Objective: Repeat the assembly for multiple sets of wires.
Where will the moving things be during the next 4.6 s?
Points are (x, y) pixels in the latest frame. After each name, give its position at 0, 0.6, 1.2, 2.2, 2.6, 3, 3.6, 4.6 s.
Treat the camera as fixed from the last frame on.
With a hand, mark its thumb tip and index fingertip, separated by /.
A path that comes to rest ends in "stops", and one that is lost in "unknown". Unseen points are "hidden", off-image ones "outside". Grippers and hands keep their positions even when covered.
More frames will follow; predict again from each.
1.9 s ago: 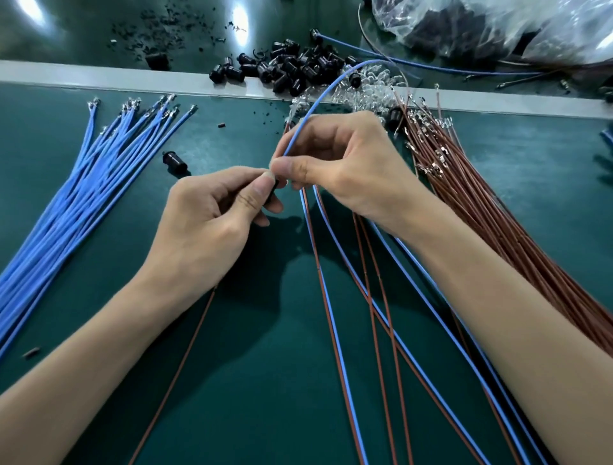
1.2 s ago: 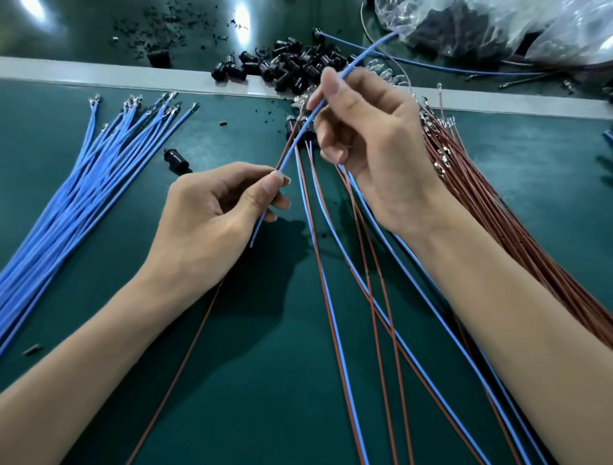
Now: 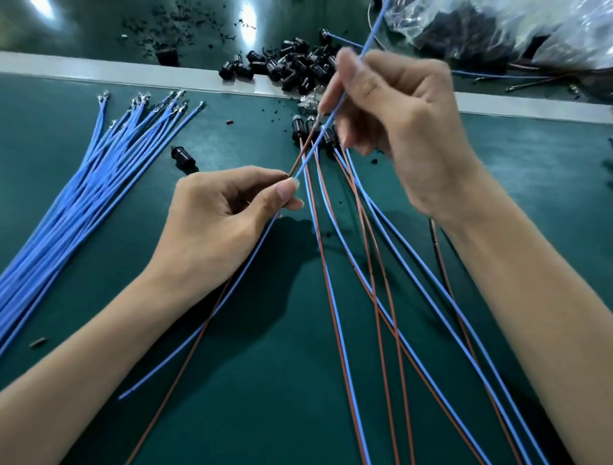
blue wire with metal terminal: (305, 163) (250, 253) (217, 294) (195, 318) (194, 320) (192, 322) stops
brown wire with metal terminal: (216, 307) (219, 303) (212, 305) (189, 327) (190, 327) (189, 330) (191, 324) (192, 326)
small clear bulb: hidden hidden hidden hidden hidden (339, 100) (282, 167) (283, 165)
left hand: (295, 180)/(304, 184) (297, 178)/(306, 184) (302, 182)/(300, 184) (285, 179)/(287, 197) (293, 173)/(287, 196) (287, 174)/(288, 187) (278, 167)/(281, 177) (285, 175)/(283, 184)
right hand: (336, 66)/(321, 113) (325, 82)/(315, 103) (320, 102)/(316, 105) (311, 121)/(306, 119) (355, 113)/(352, 108) (335, 98)/(343, 94) (283, 167)/(282, 165) (283, 176)/(278, 149)

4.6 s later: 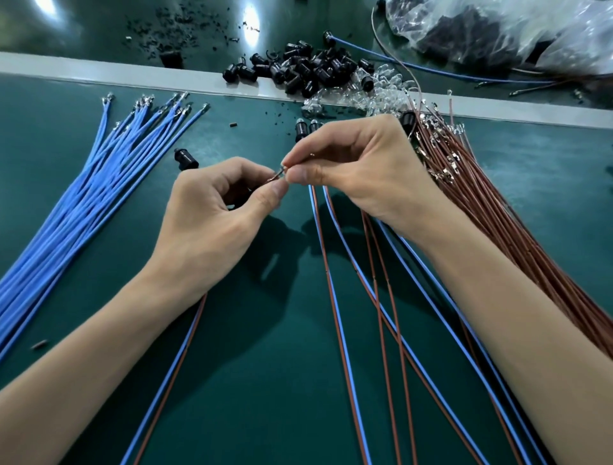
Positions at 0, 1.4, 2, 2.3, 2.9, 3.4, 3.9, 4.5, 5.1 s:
left hand: (288, 179)/(286, 188) (282, 168)/(281, 181) (281, 170)/(276, 179) (285, 169)/(279, 179) stops
right hand: (286, 180)/(282, 154) (286, 172)/(280, 165) (287, 171)/(284, 173) (286, 169)/(285, 175) (289, 163)/(281, 160) (289, 160)/(282, 156) (288, 164)/(286, 159) (285, 170)/(284, 164) (286, 167)/(281, 162)

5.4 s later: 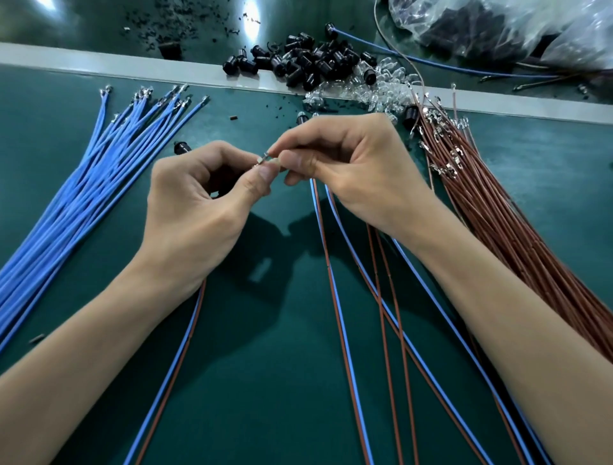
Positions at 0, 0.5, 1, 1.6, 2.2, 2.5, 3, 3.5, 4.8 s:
blue wire with metal terminal: (191, 324) (190, 328) (190, 330) (188, 329) (187, 327) (180, 323) (157, 322) (161, 325) (171, 317)
brown wire with metal terminal: (194, 324) (194, 328) (194, 330) (193, 329) (190, 327) (171, 323) (150, 326) (156, 331) (163, 320)
black lamp socket: hidden hidden hidden hidden (243, 196) (234, 201) (220, 202) (224, 203) (242, 206)
small clear bulb: (275, 158) (276, 160) (277, 161) (275, 153) (272, 154) (267, 160) (261, 161) (262, 160) (269, 171)
left hand: (282, 160)/(277, 171) (282, 164)/(277, 174) (281, 160)/(275, 169) (277, 153)/(271, 161) (261, 142)/(266, 156) (261, 152)/(277, 175) (253, 162)/(260, 190) (250, 161)/(255, 184) (267, 162)/(278, 178)
right hand: (281, 162)/(268, 145) (288, 170)/(273, 139) (284, 177)/(278, 146) (279, 161)/(276, 151) (272, 162)/(272, 140) (266, 168)/(268, 144) (261, 164)/(272, 157) (261, 167)/(278, 158) (273, 177)/(263, 151)

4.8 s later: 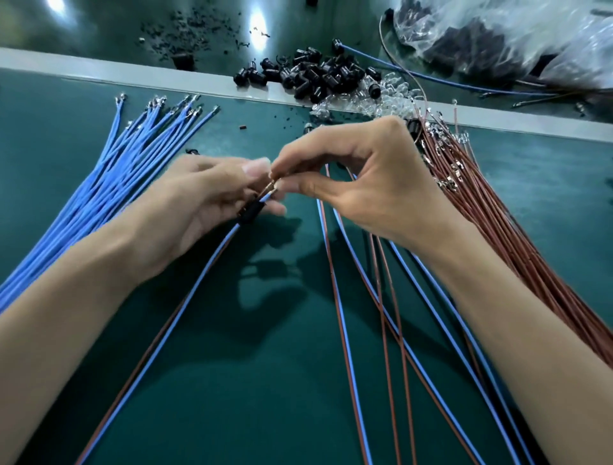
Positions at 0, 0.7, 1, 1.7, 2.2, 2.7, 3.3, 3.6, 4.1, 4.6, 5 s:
blue wire with metal terminal: (179, 316) (188, 323) (201, 303) (192, 292) (166, 280) (168, 277) (176, 268) (276, 296) (331, 313) (331, 322) (331, 322)
brown wire with metal terminal: (171, 318) (163, 323) (180, 310) (175, 295) (155, 290) (155, 287) (165, 276) (275, 291) (337, 317) (335, 325) (335, 325)
black lamp socket: (250, 211) (264, 228) (300, 191) (316, 169) (306, 167) (313, 173) (328, 157) (350, 108) (307, 163) (306, 169) (306, 169)
small clear bulb: (276, 178) (283, 197) (321, 166) (331, 160) (331, 154) hidden hidden hidden (303, 153) stops
bundle of blue wires: (90, 208) (108, 248) (125, 220) stops
left hand: (276, 170)/(285, 185) (258, 170)/(223, 134) (299, 145)/(295, 146) (317, 178)/(306, 192) (300, 173)/(300, 192) (306, 172)/(293, 196) (304, 165)/(294, 192) (326, 205)/(309, 228) (313, 175)/(284, 209) (293, 174)/(316, 152) (289, 166)/(306, 157)
right hand: (280, 184)/(272, 159) (286, 202)/(281, 192) (320, 170)/(313, 150) (328, 164)/(325, 134) (316, 177)/(308, 126) (301, 186)/(306, 176) (311, 171)/(312, 162) (337, 118)/(349, 97) (298, 167)/(301, 150) (335, 74)/(324, 53) (330, 88)/(325, 81)

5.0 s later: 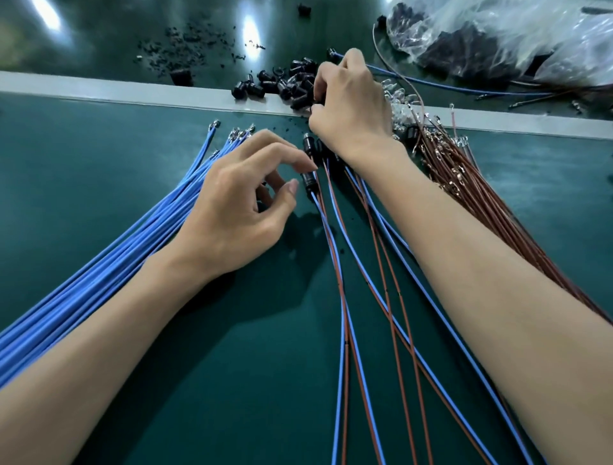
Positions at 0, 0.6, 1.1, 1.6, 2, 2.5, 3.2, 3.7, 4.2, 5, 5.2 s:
black lamp socket: hidden (326, 106) (313, 117) (276, 170) (279, 171) (280, 171) (356, 222) (357, 206) hidden hidden hidden
brown wire with metal terminal: hidden hidden hidden hidden hidden hidden (373, 164) (330, 133) (326, 138) (375, 45) (375, 49)
left hand: (294, 179)/(311, 169) (288, 177)/(311, 169) (292, 168)/(282, 103) (296, 162)/(293, 168) (301, 165)/(296, 169) (302, 164)/(298, 172) (349, 219)/(367, 240) (360, 212)/(367, 218) (335, 174)/(364, 186) (324, 168)/(337, 179) (333, 179)/(350, 188)
right hand: (330, 98)/(325, 91) (341, 99)/(330, 87) (305, 119)/(307, 108) (389, 122)/(412, 122) (395, 136)/(393, 124) (432, 151)/(428, 135) (358, 101)/(344, 100) (367, 74)/(350, 56) (389, 64)/(364, 59) (359, 61)/(347, 95) (338, 75)/(334, 91)

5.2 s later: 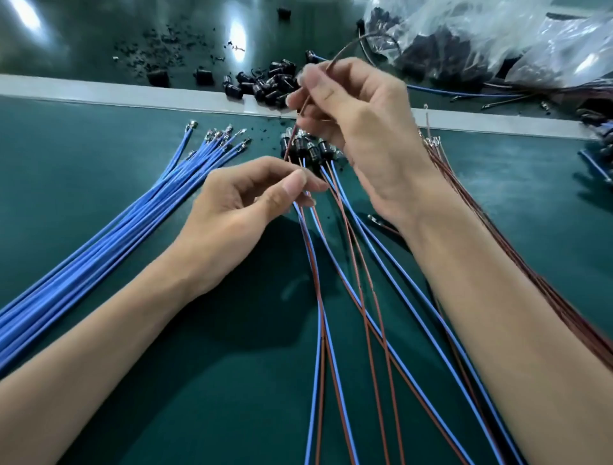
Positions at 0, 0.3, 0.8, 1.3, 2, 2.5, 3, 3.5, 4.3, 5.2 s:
brown wire with metal terminal: (340, 53) (359, 47) (349, 58) (341, 76) (357, 71) (311, 108) (283, 136) (304, 142) (301, 164) (302, 173)
left hand: (305, 179)/(322, 187) (305, 173)/(316, 168) (296, 166)/(300, 155) (292, 163)/(299, 146) (297, 166)/(305, 166) (301, 166)/(310, 170) (303, 167)/(308, 177) (304, 169)/(311, 176) (312, 178)/(315, 178) (311, 179)/(315, 177)
right hand: (307, 78)/(303, 93) (314, 76)/(313, 97) (288, 106)/(292, 118) (272, 148)/(277, 153) (322, 71)/(320, 106) (275, 130)/(285, 160) (312, 82)/(314, 110) (336, 68)/(341, 97) (305, 144)/(308, 143) (302, 131)/(307, 142)

